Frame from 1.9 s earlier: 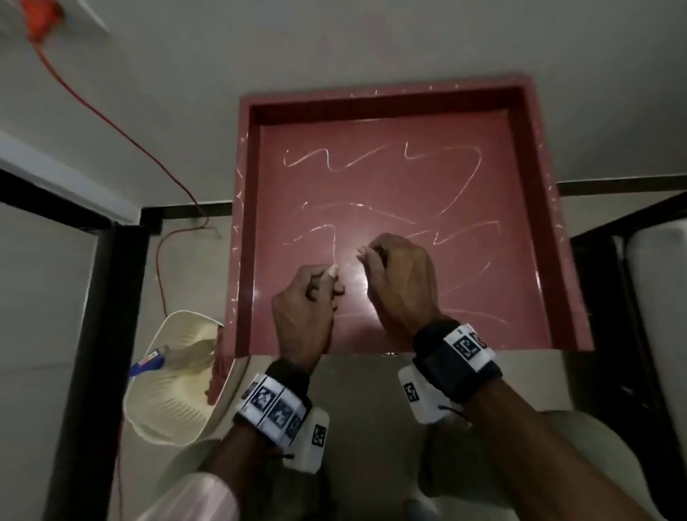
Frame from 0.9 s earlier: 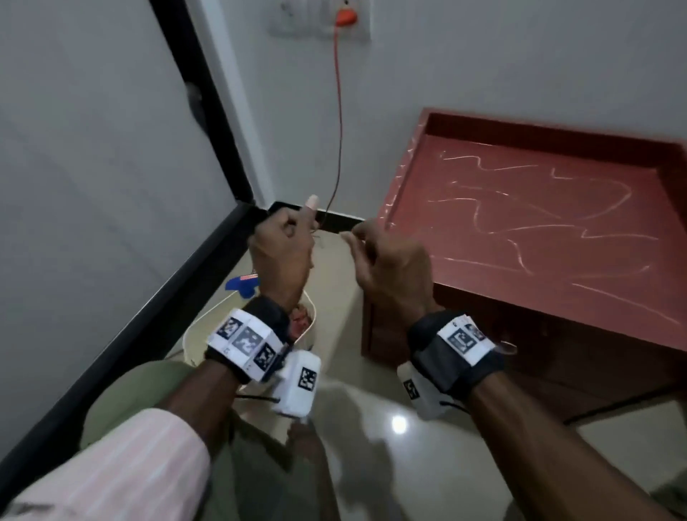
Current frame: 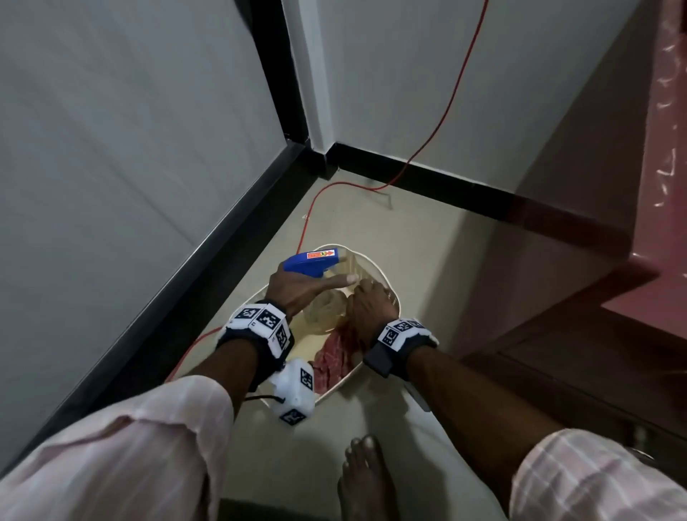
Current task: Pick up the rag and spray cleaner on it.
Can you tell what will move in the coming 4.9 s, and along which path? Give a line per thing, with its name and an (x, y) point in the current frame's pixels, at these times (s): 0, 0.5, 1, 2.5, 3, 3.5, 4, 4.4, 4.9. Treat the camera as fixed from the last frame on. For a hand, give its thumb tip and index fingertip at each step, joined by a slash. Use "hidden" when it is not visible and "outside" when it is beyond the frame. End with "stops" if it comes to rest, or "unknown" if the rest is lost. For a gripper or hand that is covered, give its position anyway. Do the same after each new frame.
red checked rag: (335, 358) (371, 268) (370, 215) (388, 165) (387, 159) (381, 181) (386, 174) (393, 223) (399, 238)
spray bottle with blue head: (320, 288) (314, 270) (310, 261) (356, 271) (357, 258) (335, 255) (346, 264) (332, 286) (330, 294)
left hand: (354, 276)/(328, 276) (338, 229)/(316, 242) (349, 224)/(357, 230) (421, 234)/(386, 247) (424, 232)/(384, 246) (391, 211)/(364, 232) (401, 229)/(384, 243) (364, 264)/(348, 270) (351, 264)/(330, 236)
right hand: (351, 318)/(358, 311) (375, 252)/(391, 245) (385, 202)/(350, 215) (379, 169)/(395, 150) (391, 184)/(398, 140) (386, 205)/(380, 169) (395, 199)/(394, 162) (403, 230)/(409, 207) (390, 221)/(409, 196)

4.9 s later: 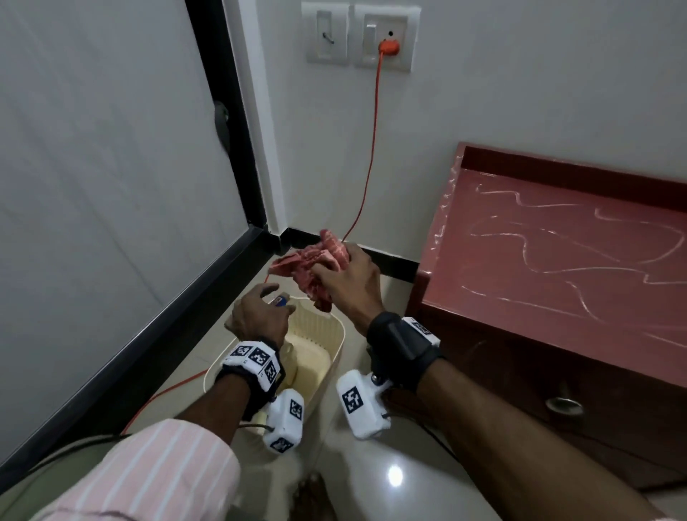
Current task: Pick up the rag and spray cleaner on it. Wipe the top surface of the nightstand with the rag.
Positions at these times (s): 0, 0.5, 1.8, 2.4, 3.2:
red checked rag: (313, 266) (413, 231) (431, 214) (457, 183) (422, 210)
spray bottle with blue head: (279, 328) (292, 375) stops
left hand: (295, 303)/(279, 284) (392, 217)/(378, 227) (402, 172)/(403, 213) (409, 183)/(403, 217) (404, 178)/(405, 223)
right hand: (314, 264)/(326, 251) (374, 255)/(418, 227) (411, 240)/(436, 209) (442, 154)/(466, 178) (397, 220)/(410, 231)

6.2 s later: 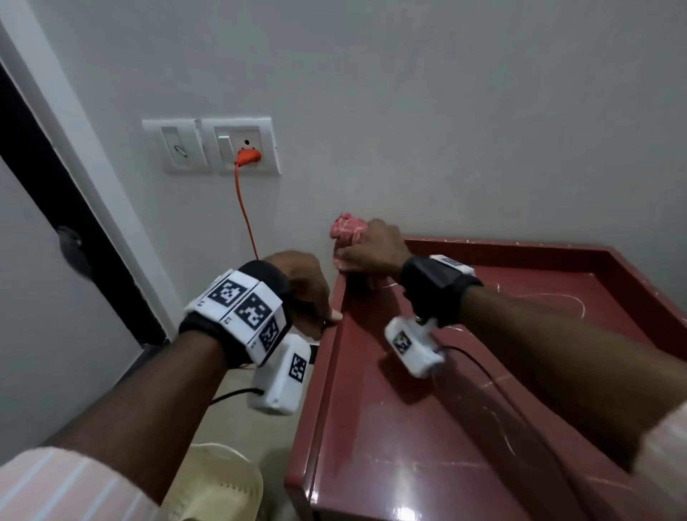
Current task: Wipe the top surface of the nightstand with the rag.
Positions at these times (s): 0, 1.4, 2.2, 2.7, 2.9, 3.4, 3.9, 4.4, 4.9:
red checked rag: (349, 234) (361, 247) (446, 248) (488, 247) (524, 248) (587, 258) (590, 245) (596, 243) (650, 306)
left hand: (328, 315)/(316, 318) (364, 286)/(333, 265) (462, 314)/(416, 234) (506, 325)/(472, 236) (504, 326)/(474, 236) (562, 324)/(543, 252) (578, 342)/(540, 284) (588, 356)/(557, 312) (647, 385)/(585, 326)
right hand: (345, 251)/(346, 243) (363, 240)/(377, 233) (444, 253)/(455, 240) (490, 253)/(504, 242) (534, 244)/(545, 239) (597, 268)/(604, 266) (591, 264)/(592, 265) (593, 262)/(605, 268) (649, 328)/(665, 315)

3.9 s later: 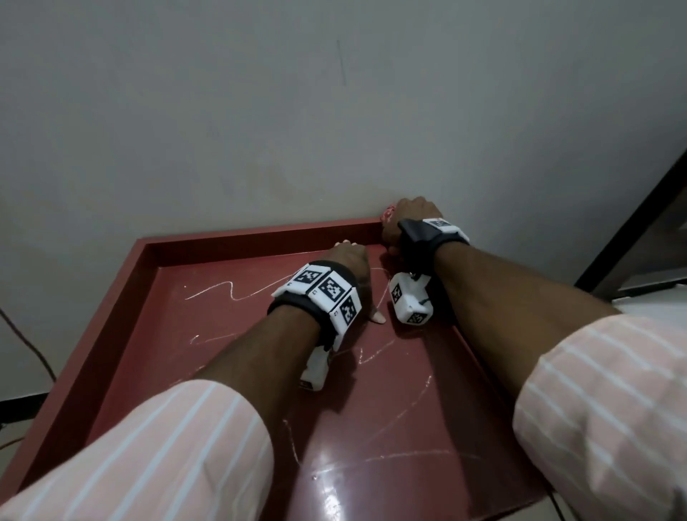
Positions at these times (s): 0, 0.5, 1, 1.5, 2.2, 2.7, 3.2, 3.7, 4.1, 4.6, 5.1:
red checked rag: (389, 216) (391, 214) (430, 267) (400, 224) (434, 271) (488, 355) (537, 434) (470, 430) (465, 422) (436, 401) (379, 451)
left hand: (381, 313)/(353, 262) (390, 325)/(369, 286) (423, 345)/(383, 298) (410, 351)/(388, 301) (426, 379)/(404, 334) (458, 416)/(383, 358) (451, 484)/(374, 390) outside/(355, 413) outside/(357, 437) outside/(354, 434) outside/(347, 381)
right hand: (391, 234)/(394, 235) (391, 233)/(401, 236) (430, 287)/(443, 272) (402, 242)/(403, 242) (434, 294)/(431, 295) (488, 394)/(504, 380) (521, 475)/(543, 469) (443, 448)/(447, 443) (461, 430)/(463, 424) (386, 429)/(409, 443) (367, 513)/(352, 485)

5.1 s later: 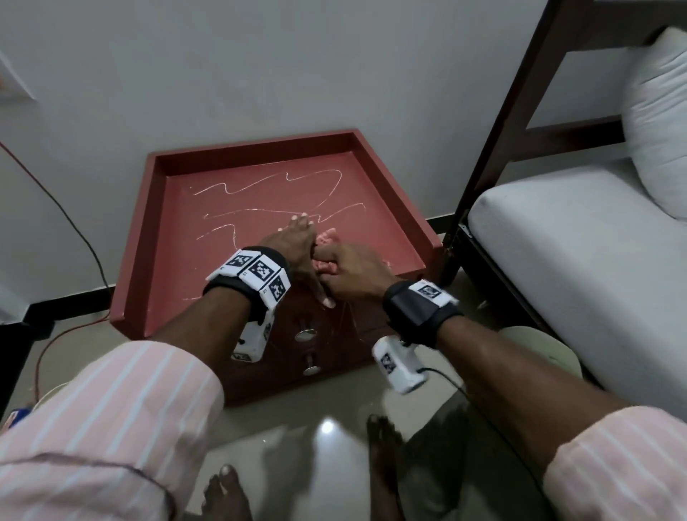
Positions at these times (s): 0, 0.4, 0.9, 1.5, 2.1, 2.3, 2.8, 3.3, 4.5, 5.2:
red checked rag: (326, 249) (360, 254) (350, 218) (347, 200) (336, 210) (344, 192) (327, 174) (306, 161) (269, 164) (277, 170)
left hand: (330, 297)/(310, 227) (326, 283)/(309, 226) (327, 282)/(302, 220) (330, 265)/(297, 233) (317, 248)/(297, 228) (325, 239)/(296, 217) (320, 228)/(298, 207) (316, 226)/(299, 199) (301, 215)/(273, 177) (288, 229)/(267, 204)
right hand: (320, 276)/(313, 270) (335, 274)/(343, 268) (347, 227)/(348, 225) (328, 208)/(340, 208) (318, 232)/(328, 232) (347, 202)/(349, 201) (313, 189)/(320, 188) (305, 174)/(306, 179) (263, 181)/(266, 176) (279, 186)/(279, 184)

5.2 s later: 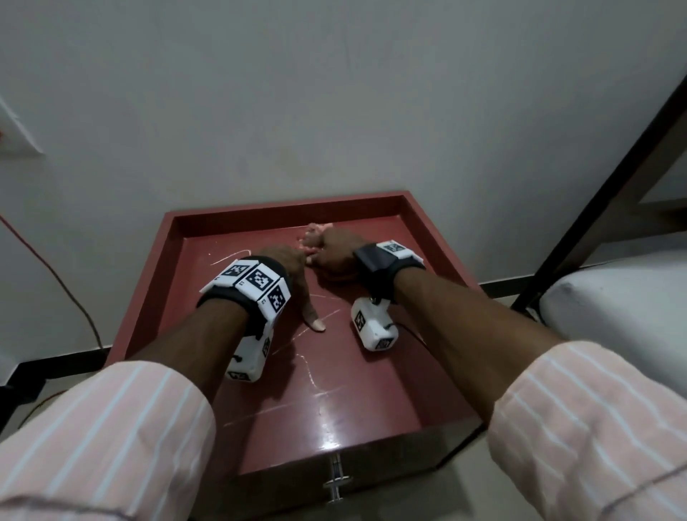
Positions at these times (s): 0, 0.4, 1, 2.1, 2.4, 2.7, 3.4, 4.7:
red checked rag: (312, 237) (334, 242) (334, 239) (368, 289) (318, 329) (283, 387) (284, 425) (186, 414)
left hand: (324, 324)/(298, 281) (304, 307)/(282, 260) (326, 370)/(285, 323) (310, 438)/(270, 355) (306, 447)/(261, 346) (293, 466)/(254, 351) (244, 491)/(194, 351) (111, 402)/(136, 361)
right hand: (314, 257)/(313, 252) (302, 270)/(304, 278) (316, 265)/(317, 259) (325, 314)/(341, 292) (310, 355)/(309, 332) (267, 424)/(272, 395) (270, 469)/(273, 424) (166, 459)/(170, 412)

